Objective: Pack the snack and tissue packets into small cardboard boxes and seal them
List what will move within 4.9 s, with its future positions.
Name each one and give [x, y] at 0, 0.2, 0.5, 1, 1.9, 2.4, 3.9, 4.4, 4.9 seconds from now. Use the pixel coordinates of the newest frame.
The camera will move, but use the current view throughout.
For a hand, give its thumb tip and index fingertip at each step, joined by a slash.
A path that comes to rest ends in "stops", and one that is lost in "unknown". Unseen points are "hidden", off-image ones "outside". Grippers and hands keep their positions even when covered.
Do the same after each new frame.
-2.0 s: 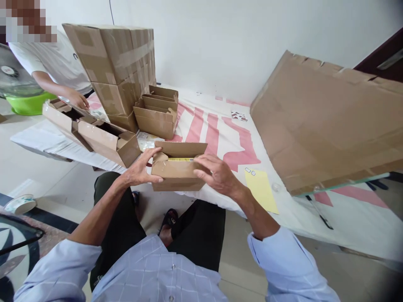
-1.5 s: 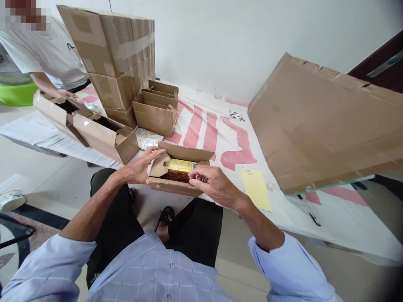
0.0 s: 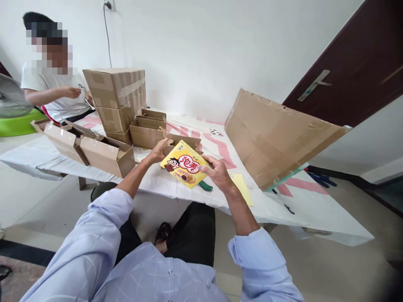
yellow snack box: [185, 164] [183, 169] [170, 164] [159, 159] [160, 146] [160, 143] [157, 173] [167, 178] [166, 179]
left hand: [172, 157]/[169, 141] [164, 158]/[161, 150] [161, 170]/[157, 161] [151, 168]/[145, 156] [147, 151]/[146, 143] [149, 146]/[149, 141] [145, 176]/[148, 168] [147, 168]/[144, 161] [150, 156]/[146, 157]
right hand: [196, 166]/[196, 158] [193, 169]/[192, 161] [184, 164]/[189, 152] [168, 168]/[171, 156] [170, 156]/[175, 144] [170, 150]/[174, 140] [166, 180]/[168, 170] [174, 186]/[177, 178] [193, 163]/[205, 151]

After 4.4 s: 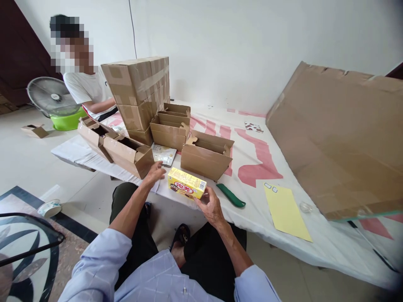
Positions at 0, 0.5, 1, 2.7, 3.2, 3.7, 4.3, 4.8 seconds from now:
small open cardboard box: [207, 157] [207, 157] [208, 156] [234, 159] [251, 163] [261, 166] [254, 167] [257, 166]
white snack packet with brown squares: [164, 154] [164, 154] [165, 144] [185, 130] stops
left hand: [165, 171]/[163, 163] [169, 158]/[165, 158] [171, 152]/[167, 140] unknown
right hand: [195, 197]/[198, 187] [220, 172]/[237, 156] [213, 168]/[226, 149] [231, 168]/[240, 159] [245, 167]/[255, 162] [262, 170]/[271, 170] [257, 168]/[260, 166] [257, 167]/[254, 166]

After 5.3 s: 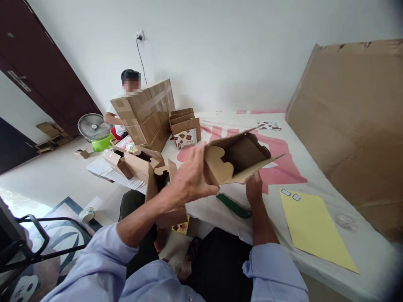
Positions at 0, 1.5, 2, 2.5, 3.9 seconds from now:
small open cardboard box: [239, 159] hidden [172, 140] [175, 141] [178, 127]
small open cardboard box: [164, 189] [160, 194] [162, 192] [164, 196] [174, 201]
small open cardboard box: [185, 126] [185, 126] [185, 126] [183, 127] [182, 117]
left hand: [219, 185]/[211, 138] [156, 191]/[162, 185] [157, 189]/[163, 186] [158, 193]/[163, 188] [165, 203]/[170, 198]

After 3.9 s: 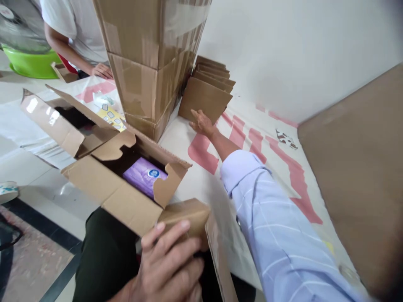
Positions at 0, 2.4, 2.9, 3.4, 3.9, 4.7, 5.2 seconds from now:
small open cardboard box: [204, 99] [211, 107] stops
yellow snack box: hidden hidden hidden [163, 273] outside [341, 243] [248, 164]
small open cardboard box: [195, 256] [208, 226] stops
small open cardboard box: [212, 67] [228, 74] stops

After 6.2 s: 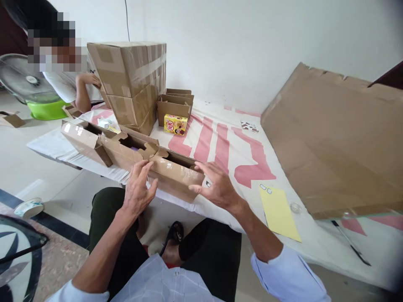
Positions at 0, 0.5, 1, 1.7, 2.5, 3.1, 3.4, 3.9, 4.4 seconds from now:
small open cardboard box: [177, 174] [181, 183] [181, 184] [185, 184] [191, 183] [188, 184] [184, 185] stops
colorful cartoon-printed packet: hidden [181, 182] [182, 182] [184, 185] [190, 186] [189, 186] stops
strip of clear tape: [187, 174] [186, 192] [185, 210] [216, 213] [197, 212] [195, 215] [275, 210] [301, 212] [295, 210]
left hand: [153, 178]/[154, 162] [153, 181]/[160, 180] [166, 176]/[167, 165] [168, 176]/[172, 172] [175, 178]/[177, 175] [176, 179]/[175, 176] [176, 182]/[174, 178] [177, 186]/[177, 182] [174, 187]/[176, 182]
right hand: [191, 180]/[193, 167] [205, 206]/[196, 211] [200, 212]/[200, 213] [210, 208]/[210, 210] [190, 210]/[185, 213] [190, 228]/[187, 231] [276, 209]/[271, 210] [306, 206]/[307, 212] [297, 209]/[298, 210]

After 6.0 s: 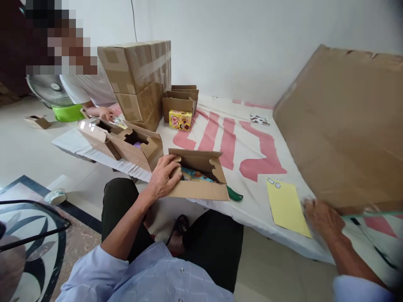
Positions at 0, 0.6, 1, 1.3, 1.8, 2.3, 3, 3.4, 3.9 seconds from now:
small open cardboard box: [195, 176] [194, 176] [192, 178] [195, 182] [199, 182] [199, 179] [195, 182] [190, 206] [190, 206]
colorful cartoon-printed packet: [196, 175] [193, 176] [190, 177] [192, 179] [192, 177] [192, 175] [226, 167] [188, 187] [178, 197]
left hand: [179, 171]/[181, 169] [178, 174]/[177, 166] [168, 178]/[175, 166] [167, 181]/[173, 168] [170, 177]/[175, 163] [173, 172]/[180, 158] [183, 164]/[187, 158] [171, 191]/[170, 176] [155, 206]/[159, 191]

